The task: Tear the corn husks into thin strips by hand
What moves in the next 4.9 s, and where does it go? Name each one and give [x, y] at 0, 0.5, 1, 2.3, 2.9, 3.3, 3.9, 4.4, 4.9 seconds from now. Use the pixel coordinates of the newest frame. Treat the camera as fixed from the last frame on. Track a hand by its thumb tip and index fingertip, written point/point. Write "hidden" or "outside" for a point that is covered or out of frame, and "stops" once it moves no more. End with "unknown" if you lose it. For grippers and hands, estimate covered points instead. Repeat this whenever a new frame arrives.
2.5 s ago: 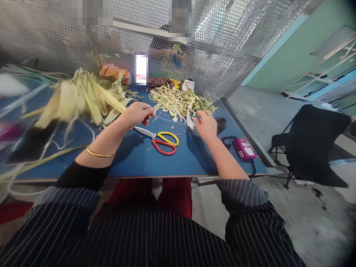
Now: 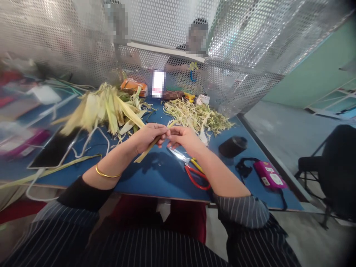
small bunch of corn husk strips: [152, 144] [157, 144] [170, 131] [170, 146] [160, 135] [163, 132] [169, 127] [176, 137] [166, 140]
left hand: [170, 130]/[169, 135] [170, 128]/[172, 132] [171, 132]/[173, 138] [169, 146]/[172, 150] [165, 129]/[167, 130] [166, 130]/[167, 131] [166, 127]/[167, 128] [173, 138]/[173, 140] [166, 135]/[168, 137]
right hand: [168, 136]/[166, 133] [178, 131]/[179, 134] [187, 127]/[187, 131] [178, 135]/[178, 138] [170, 145]/[167, 148] [169, 148]/[167, 153] [178, 133]/[176, 139] [183, 130]/[185, 134] [171, 140]/[170, 147]

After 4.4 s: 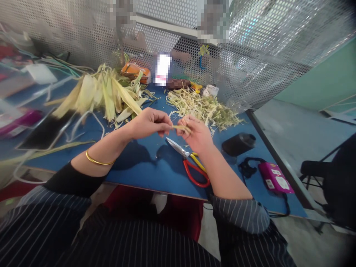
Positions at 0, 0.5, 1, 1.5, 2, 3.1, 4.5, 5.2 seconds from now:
small bunch of corn husk strips: [176, 128] [164, 131] [177, 135] [167, 126] [160, 129] [144, 153] [145, 157] [144, 157]
left hand: [172, 129]/[171, 131] [165, 125]/[167, 128] [173, 134]/[173, 137] [168, 122]/[168, 123] [162, 130]/[163, 131] [156, 133]/[153, 136] [166, 139]/[164, 141] [166, 136]/[162, 137]
right hand: [184, 120]/[186, 125] [169, 131]/[168, 138] [184, 122]/[186, 126] [174, 126]/[173, 132] [171, 130]/[169, 135] [168, 137]/[168, 143] [171, 130]/[167, 128] [168, 136]/[168, 139]

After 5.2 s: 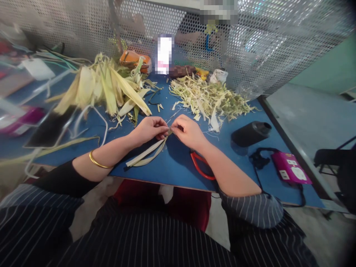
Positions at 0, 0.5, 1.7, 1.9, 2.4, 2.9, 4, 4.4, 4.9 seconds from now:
small bunch of corn husk strips: [150, 151] [147, 151] [149, 150] [149, 150] [151, 147] [147, 141] [150, 148] [151, 153] [152, 158]
left hand: [171, 128]/[167, 130] [169, 130]/[165, 128] [164, 126]/[169, 128] [164, 125]/[168, 127] [165, 121]/[164, 122] [158, 113]/[154, 115] [164, 120]/[161, 121] [167, 122]/[164, 124] [171, 133]/[169, 136]
right hand: [173, 128]/[174, 131] [170, 133]/[172, 136] [169, 127]/[168, 123] [169, 128]/[166, 126] [172, 125]/[170, 128] [173, 130]/[173, 134] [172, 126]/[173, 131] stops

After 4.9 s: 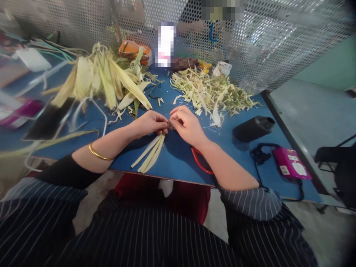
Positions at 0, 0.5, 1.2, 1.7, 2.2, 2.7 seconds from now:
small bunch of corn husk strips: [152, 152] [151, 150] [152, 147] [151, 145] [151, 142] [154, 143]
left hand: [171, 127]/[170, 130] [171, 121]/[168, 125] [170, 123]/[167, 121] [167, 120]/[168, 119] [166, 118]/[168, 118] [168, 117]/[169, 119]
right hand: [173, 121]/[172, 124] [174, 115]/[173, 120] [170, 124]/[172, 127] [171, 121]/[168, 116] [171, 121]/[169, 116] [171, 119]/[170, 120]

